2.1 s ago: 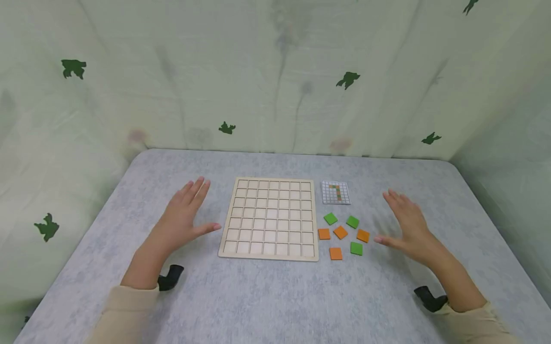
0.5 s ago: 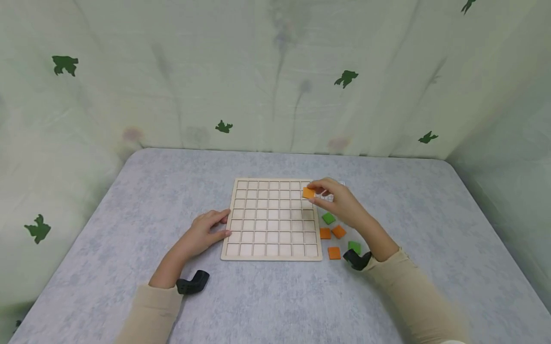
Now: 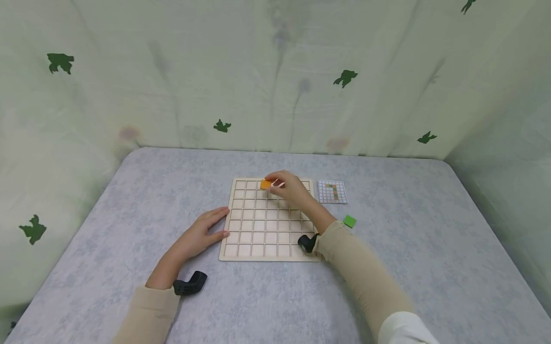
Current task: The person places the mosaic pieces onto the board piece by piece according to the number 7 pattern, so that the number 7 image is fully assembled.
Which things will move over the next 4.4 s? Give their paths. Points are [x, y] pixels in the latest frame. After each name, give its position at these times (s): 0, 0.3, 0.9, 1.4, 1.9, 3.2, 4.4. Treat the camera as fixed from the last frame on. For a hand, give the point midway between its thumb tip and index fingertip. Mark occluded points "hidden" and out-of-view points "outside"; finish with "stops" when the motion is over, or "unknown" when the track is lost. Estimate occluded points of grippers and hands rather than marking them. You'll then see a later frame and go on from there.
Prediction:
green square tile: [350, 221] [350, 221] [350, 221] hidden hidden [304, 184] [272, 193]
right hand: [258, 185] [254, 191] [255, 186] [296, 184] [333, 211] [295, 184] [264, 189]

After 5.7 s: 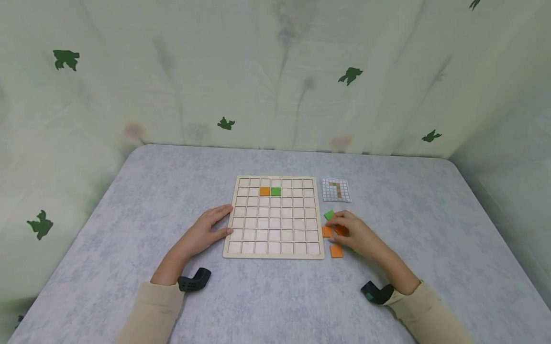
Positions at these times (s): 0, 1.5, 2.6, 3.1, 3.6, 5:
orange square tile: [327, 231] [287, 191] stops
green square tile: [330, 216] [330, 216] [330, 216] [331, 216] [327, 210] [286, 202]
right hand: [319, 233] [278, 190] [306, 191] [320, 213] [316, 209] [277, 200]

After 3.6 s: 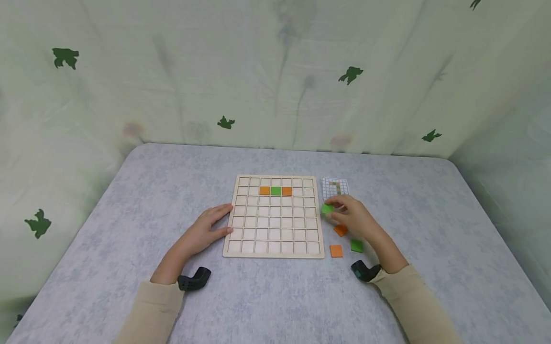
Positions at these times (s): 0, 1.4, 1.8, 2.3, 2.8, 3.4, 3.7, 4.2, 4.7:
green square tile: [327, 209] [287, 201] stops
orange square tile: [341, 230] [341, 230] [341, 230] [341, 230] [339, 232] [313, 207] [293, 209] [287, 212] [287, 211]
right hand: [317, 209] [277, 200] [294, 192] [329, 217] [330, 232] [304, 208] [284, 208] [278, 211] [299, 205]

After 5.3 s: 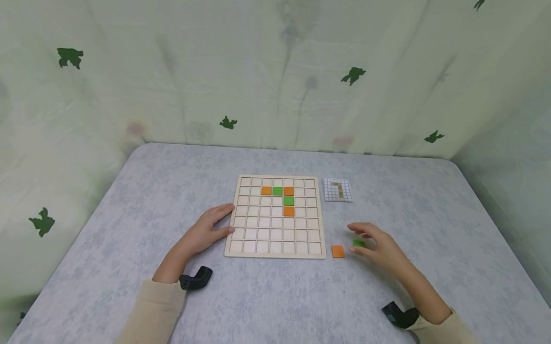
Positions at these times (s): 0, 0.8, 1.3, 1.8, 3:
green square tile: [359, 245] [351, 232] [301, 215] [289, 223] [289, 222]
right hand: [340, 238] [341, 233] [292, 215] [280, 224] [327, 251]

